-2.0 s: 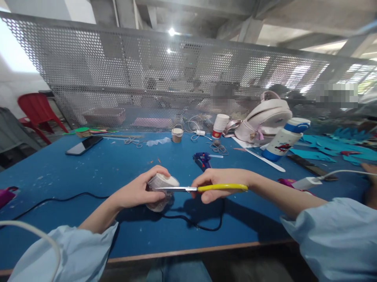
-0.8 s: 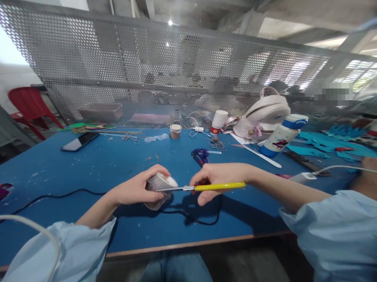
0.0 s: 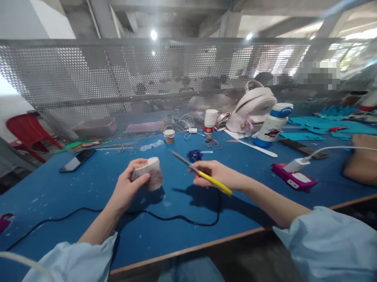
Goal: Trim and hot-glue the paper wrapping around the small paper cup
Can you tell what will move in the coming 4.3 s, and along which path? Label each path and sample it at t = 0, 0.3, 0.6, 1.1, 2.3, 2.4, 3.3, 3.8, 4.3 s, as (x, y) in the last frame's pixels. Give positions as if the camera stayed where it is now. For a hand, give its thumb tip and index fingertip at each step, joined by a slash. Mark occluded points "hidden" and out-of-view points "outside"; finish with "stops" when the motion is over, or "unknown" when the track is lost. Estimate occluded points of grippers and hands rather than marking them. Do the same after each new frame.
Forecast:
small cup wrapped in white paper: (150, 175) (152, 175) (155, 177) (157, 173) (149, 174) (150, 175) (160, 180) (152, 183) (150, 183)
yellow-handled scissors: (200, 172) (176, 168) (175, 171) (177, 172) (181, 169) (180, 170) (178, 171) (175, 174) (171, 183)
left hand: (148, 173)/(144, 172) (153, 177)/(145, 179) (154, 182)/(148, 176) (149, 173)/(146, 174) (150, 179)/(141, 166) (151, 180)/(143, 167) (155, 185)/(154, 165) (145, 180)/(149, 163) (145, 187)/(149, 163)
right hand: (191, 182)/(189, 176) (158, 172)/(169, 166) (161, 175)/(166, 169) (162, 188)/(170, 167) (167, 178)/(171, 166) (167, 178)/(169, 167) (170, 181)/(170, 168) (166, 182)/(167, 170) (157, 202)/(161, 177)

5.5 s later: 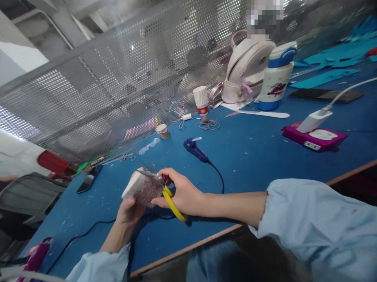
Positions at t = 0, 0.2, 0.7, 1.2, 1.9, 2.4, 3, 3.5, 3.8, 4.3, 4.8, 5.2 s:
small cup wrapped in white paper: (141, 189) (145, 189) (148, 194) (145, 198) (140, 187) (152, 177) (156, 174) (132, 172) (134, 173) (123, 175) (135, 176) (137, 175)
yellow-handled scissors: (163, 190) (167, 181) (163, 180) (168, 173) (166, 175) (168, 174) (171, 165) (167, 171) (163, 174) (170, 175) (178, 177) (171, 190)
left hand: (134, 195)/(143, 171) (139, 199)/(146, 173) (142, 201)/(148, 176) (128, 209)/(145, 175) (134, 194)/(144, 173) (149, 180)/(154, 170) (156, 166)/(150, 162) (126, 164)/(133, 161) (127, 165)/(135, 161) (115, 166)/(123, 161) (130, 177)/(129, 160) (138, 175)/(128, 163)
right hand: (151, 204)/(157, 179) (150, 195)/(158, 171) (148, 201)/(157, 172) (151, 185)/(159, 169) (152, 186)/(159, 170) (154, 195)/(162, 170) (157, 183)/(165, 166) (160, 189)/(162, 174) (153, 193)/(158, 173) (171, 184)/(165, 174) (168, 190)/(170, 180) (161, 202)/(166, 195)

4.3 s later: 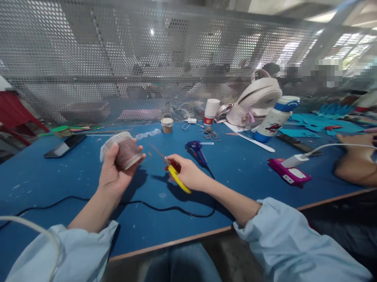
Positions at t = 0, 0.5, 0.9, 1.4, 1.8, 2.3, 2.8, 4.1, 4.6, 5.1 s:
small cup wrapped in white paper: (124, 152) (137, 157) (139, 158) (137, 159) (136, 159) (136, 157) (137, 157) (139, 157) (140, 158) (141, 160)
yellow-handled scissors: (170, 168) (182, 172) (171, 182) (174, 185) (173, 184) (170, 186) (171, 185) (170, 181) (171, 182) (175, 181)
left hand: (121, 140)/(128, 138) (137, 156)/(133, 140) (144, 157)/(130, 142) (137, 152)/(130, 145) (139, 154)/(128, 142) (136, 154)/(126, 141) (133, 152)/(126, 142) (138, 154)/(128, 146) (137, 154)/(129, 145) (141, 156)/(136, 143)
right hand: (169, 177)/(165, 165) (172, 182)/(172, 172) (161, 191)/(163, 186) (164, 194)/(163, 184) (165, 192)/(164, 181) (160, 194)/(161, 185) (160, 194)/(162, 186) (158, 191)/(167, 189) (159, 191)/(166, 189) (166, 191)/(168, 188)

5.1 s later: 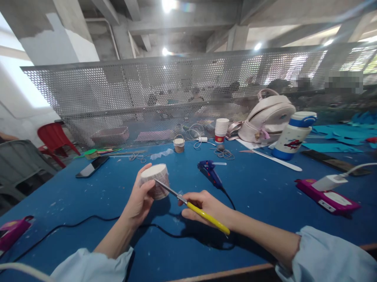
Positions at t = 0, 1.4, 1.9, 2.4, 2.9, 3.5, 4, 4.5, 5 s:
small cup wrapped in white paper: (156, 181) (162, 187) (163, 188) (164, 190) (164, 193) (166, 194) (167, 196) (167, 197) (164, 188)
yellow-handled scissors: (189, 204) (198, 198) (200, 198) (202, 196) (202, 196) (203, 195) (200, 196) (203, 197) (214, 187)
left hand: (156, 178)/(151, 164) (165, 187)/(161, 169) (168, 190)/(163, 170) (169, 194)/(165, 172) (170, 198)/(169, 174) (170, 200)/(169, 175) (170, 203)/(170, 177) (172, 207)/(172, 179) (170, 201)/(165, 171)
right hand: (180, 215)/(182, 212) (192, 211)/(191, 207) (195, 212)/(192, 206) (199, 212)/(201, 208) (199, 212)/(199, 206) (202, 214)/(205, 206) (200, 214)/(205, 206) (204, 214)/(208, 205) (215, 206)/(207, 195)

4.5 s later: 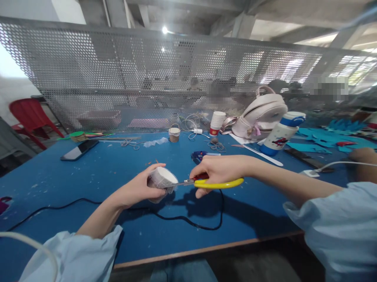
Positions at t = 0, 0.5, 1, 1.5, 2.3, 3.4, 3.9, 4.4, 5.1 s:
small cup wrapped in white paper: (161, 183) (158, 174) (155, 168) (152, 166) (150, 162) (146, 162) (146, 162) (146, 163) (151, 164)
yellow-handled scissors: (196, 183) (208, 175) (175, 165) (177, 171) (182, 193) (174, 188) (174, 187) (176, 188) (184, 183)
left hand: (166, 192)/(166, 166) (163, 187)/(159, 158) (165, 177)/(152, 155) (162, 173)/(148, 152) (160, 170)/(144, 149) (147, 157)/(135, 151) (148, 158)/(136, 152) (148, 158)/(137, 151) (153, 161)/(144, 151)
right hand: (196, 198)/(201, 191) (207, 191)/(200, 182) (162, 175)/(168, 163) (170, 181)/(170, 170) (170, 203)/(175, 196) (164, 194)/(168, 191) (164, 192)/(168, 191) (163, 193)/(170, 194) (174, 193)/(177, 191)

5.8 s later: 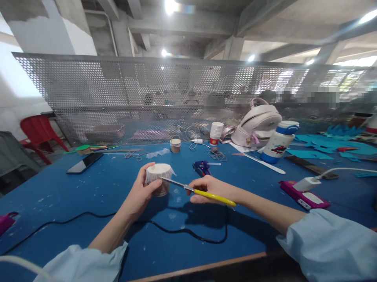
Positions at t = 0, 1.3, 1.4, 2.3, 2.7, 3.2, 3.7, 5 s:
small cup wrapped in white paper: (159, 179) (165, 187) (165, 186) (166, 192) (165, 192) (165, 192) (164, 185) (156, 175)
yellow-handled scissors: (195, 191) (201, 191) (201, 191) (202, 193) (199, 193) (198, 193) (203, 198) (187, 184)
left hand: (162, 178)/(155, 164) (168, 189)/(163, 170) (168, 189)/(164, 170) (168, 198)/(167, 172) (167, 197)/(167, 174) (167, 199)/(168, 176) (165, 197)/(163, 168) (163, 182)/(149, 161)
right hand: (188, 203)/(190, 200) (198, 206)/(197, 202) (197, 206)/(196, 202) (201, 211)/(202, 205) (198, 211)/(199, 204) (196, 210)/(201, 206) (202, 215)/(204, 208) (177, 191)/(178, 182)

